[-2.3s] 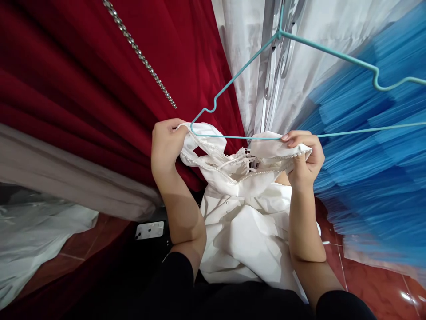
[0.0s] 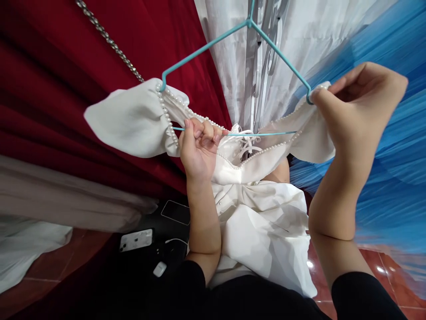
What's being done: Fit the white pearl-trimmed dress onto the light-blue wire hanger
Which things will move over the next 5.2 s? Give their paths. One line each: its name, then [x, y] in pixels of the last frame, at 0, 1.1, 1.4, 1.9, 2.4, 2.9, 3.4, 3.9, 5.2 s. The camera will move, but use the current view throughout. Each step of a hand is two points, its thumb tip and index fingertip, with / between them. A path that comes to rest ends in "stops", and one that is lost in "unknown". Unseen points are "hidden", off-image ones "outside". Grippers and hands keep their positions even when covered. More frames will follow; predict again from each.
white pearl-trimmed dress: [246, 191] [243, 196] [238, 195] [241, 193] [240, 201] [248, 200] [248, 197] [249, 200] [246, 197]
light-blue wire hanger: [245, 89] [262, 93] [262, 91] [264, 93] [255, 90] [234, 92] [237, 89] [260, 90] [270, 90]
left hand: [187, 110]/[197, 139] [238, 162]/[249, 157] [181, 116]/[174, 92] [153, 104]/[157, 94] [203, 146]/[196, 139] [209, 134]/[207, 128] [202, 128]/[199, 125] [211, 124]/[210, 126] [227, 127]/[240, 126]
right hand: [323, 95]/[332, 97] [294, 136]/[287, 144] [290, 135]/[287, 144] [281, 135]/[288, 142] [275, 135]/[282, 144] [312, 129]/[322, 125] [374, 107]/[376, 98] [299, 138]/[292, 131] [308, 130]/[305, 125]

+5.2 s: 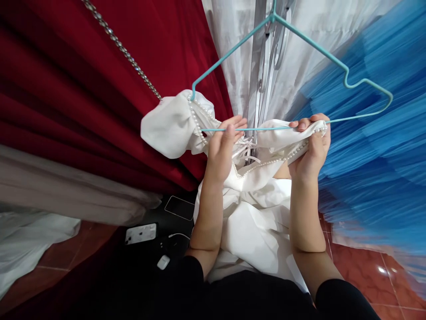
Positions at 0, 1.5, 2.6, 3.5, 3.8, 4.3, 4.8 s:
light-blue wire hanger: [276, 84] [250, 86] [266, 89] [254, 87] [244, 87] [241, 85] [253, 86]
left hand: [232, 123]/[244, 122] [212, 117]/[221, 132] [217, 129]/[191, 100] [226, 142]/[227, 128] [218, 130]/[227, 130] [217, 131]/[225, 130] [220, 128]/[227, 127]
right hand: [315, 126]/[312, 121] [326, 107]/[336, 105] [307, 125]/[289, 142] [318, 123]/[284, 138] [309, 135]/[301, 144] [331, 93]/[329, 80] [309, 130]/[311, 128]

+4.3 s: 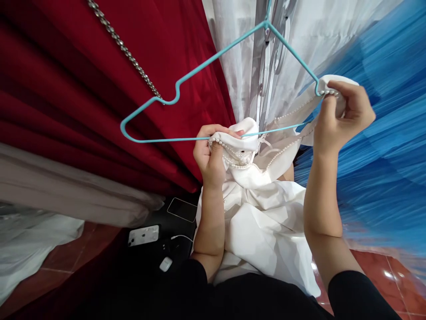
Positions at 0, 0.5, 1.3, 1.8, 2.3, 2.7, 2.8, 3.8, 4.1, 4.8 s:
white pearl-trimmed dress: [253, 196] [254, 197] [245, 199] [244, 199] [254, 197] [252, 191] [253, 191] [248, 194] [248, 192] [247, 190]
light-blue wire hanger: [243, 91] [254, 91] [280, 91] [283, 91] [280, 89] [254, 90] [255, 90] [269, 90] [269, 90] [265, 93]
left hand: [220, 133]/[227, 133] [223, 131]/[229, 130] [155, 132]/[149, 123] [209, 122]/[215, 119] [218, 121]/[224, 136] [210, 122]/[216, 141] [210, 122]/[217, 142] [231, 141]/[238, 138] unknown
right hand: [330, 96]/[327, 84] [309, 132]/[311, 130] [305, 139]/[297, 134] [301, 139]/[297, 136] [301, 131]/[307, 122] [387, 96]/[391, 87] [378, 89]/[379, 80] [284, 141]/[277, 141] [288, 138]/[281, 140] [309, 127]/[286, 140]

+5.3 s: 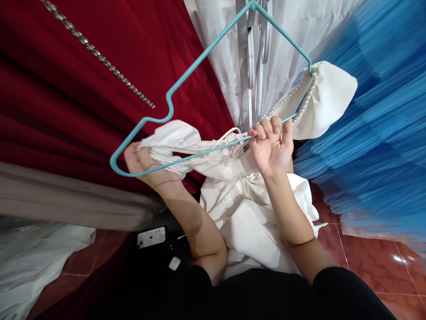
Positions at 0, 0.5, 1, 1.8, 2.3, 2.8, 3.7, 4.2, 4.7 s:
white pearl-trimmed dress: [243, 191] [251, 195] [253, 193] [246, 197] [237, 195] [245, 194] [249, 187] [244, 191] [243, 193]
light-blue wire hanger: [233, 93] [228, 93] [227, 88] [254, 79] [263, 81] [265, 79] [240, 82] [234, 85] [246, 80]
left hand: [151, 146]/[143, 143] [218, 134]/[225, 135] [209, 130]/[212, 132] [215, 133]/[213, 130] [143, 110]/[134, 104] [228, 132]/[238, 142] [208, 134]/[207, 146] [206, 133]/[206, 144] [213, 132]/[214, 143]
right hand: [294, 114]/[277, 134] [284, 125]/[265, 127] [341, 71]/[337, 61] [294, 125]/[293, 120] [302, 123]/[301, 121] [301, 124]/[299, 122] [361, 81]/[364, 74] [311, 108]/[309, 116] [283, 121]/[279, 133]

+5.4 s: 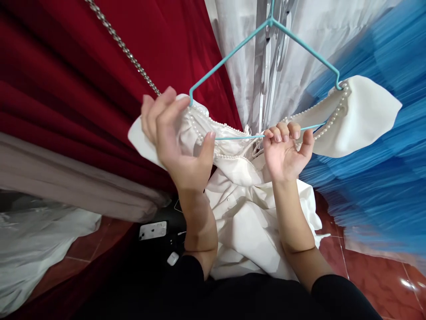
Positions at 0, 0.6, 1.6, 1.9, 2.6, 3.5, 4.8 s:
white pearl-trimmed dress: [245, 194] [245, 191] [254, 195] [255, 193] [255, 196] [237, 196] [256, 193]
light-blue wire hanger: [268, 91] [267, 89] [233, 91] [233, 89] [262, 88] [278, 88] [276, 87]
left hand: [215, 132]/[196, 112] [161, 127]/[156, 123] [224, 133]/[227, 134] [221, 133]/[223, 132] [231, 132]/[234, 132] [152, 106]/[147, 95] [208, 121]/[226, 145]
right hand: [316, 123]/[293, 142] [320, 126]/[291, 142] [316, 131]/[325, 120] [334, 99]/[329, 81] [279, 150]/[289, 127] [296, 135]/[295, 131] [303, 131]/[308, 121]

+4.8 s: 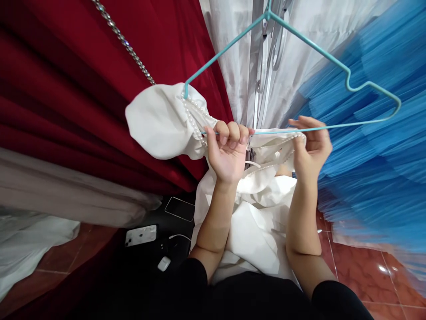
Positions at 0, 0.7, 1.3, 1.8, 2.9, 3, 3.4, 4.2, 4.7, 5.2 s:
white pearl-trimmed dress: [252, 194] [251, 188] [251, 189] [251, 194] [240, 188] [240, 189] [240, 189] [246, 196] [252, 195] [254, 193]
light-blue wire hanger: [274, 86] [251, 87] [248, 86] [251, 88] [266, 85] [265, 86] [270, 85] [244, 88] [239, 94] [234, 86]
left hand: [204, 120]/[221, 145] [174, 121]/[208, 143] [180, 121]/[210, 143] [194, 118]/[217, 142] [141, 94]/[151, 79] [131, 94]/[140, 81] [144, 88]/[155, 75] [219, 129]/[221, 128] [219, 131]/[220, 132] [211, 128]/[214, 131]
right hand: [298, 132]/[303, 121] [361, 98]/[372, 101] [336, 97]/[352, 90] [258, 146]/[257, 135] [292, 129]/[297, 142] [290, 128]/[295, 141] [292, 128]/[299, 141] [282, 129]/[280, 128] [339, 96]/[330, 86] [341, 93]/[334, 78]

